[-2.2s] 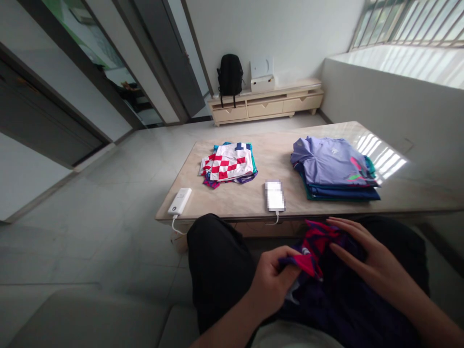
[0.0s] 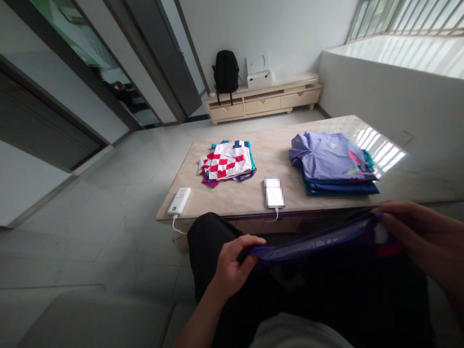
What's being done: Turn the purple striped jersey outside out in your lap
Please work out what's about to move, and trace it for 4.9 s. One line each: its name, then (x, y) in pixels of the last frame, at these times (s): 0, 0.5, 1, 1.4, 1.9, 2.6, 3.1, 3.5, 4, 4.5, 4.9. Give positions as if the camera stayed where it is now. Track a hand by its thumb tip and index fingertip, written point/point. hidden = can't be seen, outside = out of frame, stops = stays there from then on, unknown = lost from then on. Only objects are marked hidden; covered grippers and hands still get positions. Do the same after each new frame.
purple jersey with red and white stripes: (323, 253) (323, 250) (325, 245) (309, 234) (294, 241) (296, 241) (305, 258) (304, 261) (303, 256) (306, 247) (310, 247)
left hand: (258, 254)/(263, 244) (260, 249)/(260, 250) (266, 244)/(268, 236) (281, 229)/(277, 234) (300, 251)/(297, 252) (299, 252)/(302, 252) (304, 259)/(307, 262) (302, 255)/(305, 255) (310, 262)/(307, 247) (291, 245)/(298, 237) (282, 240)/(285, 239)
right hand: (378, 221)/(375, 213) (380, 217)/(376, 212) (380, 217)/(377, 212) (342, 230)/(343, 228) (301, 247)/(299, 254) (305, 250)/(302, 235) (303, 271)/(293, 245) (305, 256)/(306, 253) (311, 252)/(307, 251) (317, 244)/(313, 242) (330, 239)/(324, 235)

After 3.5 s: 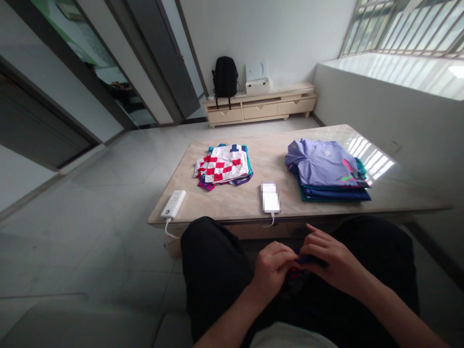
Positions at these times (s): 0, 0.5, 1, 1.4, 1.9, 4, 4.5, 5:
purple jersey with red and white stripes: (300, 268) (299, 263) (302, 254) (306, 253) (316, 257) (346, 278) (354, 271) (361, 278)
left hand: (298, 262)/(302, 262) (306, 269)/(303, 254) (287, 252)/(295, 243) (278, 246)/(281, 245) (279, 254)/(281, 254) (237, 284)/(240, 287) (268, 325)/(271, 328) (315, 321)/(321, 315)
right hand: (301, 262)/(302, 260) (307, 259)/(304, 258) (313, 251)/(309, 249) (326, 246)/(320, 242) (340, 241)/(335, 238) unknown

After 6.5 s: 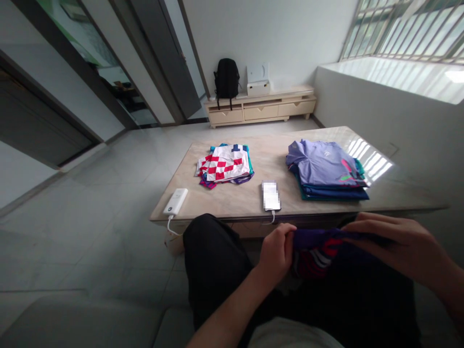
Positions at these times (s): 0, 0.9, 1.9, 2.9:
purple jersey with red and white stripes: (326, 251) (329, 257) (339, 253) (346, 239)
left hand: (289, 236)/(297, 232) (308, 258)/(305, 256) (297, 260)/(298, 258) (283, 257)/(278, 257)
right hand: (350, 239)/(344, 234) (341, 240)/(334, 237) (363, 230)/(361, 223) (385, 211)/(388, 201)

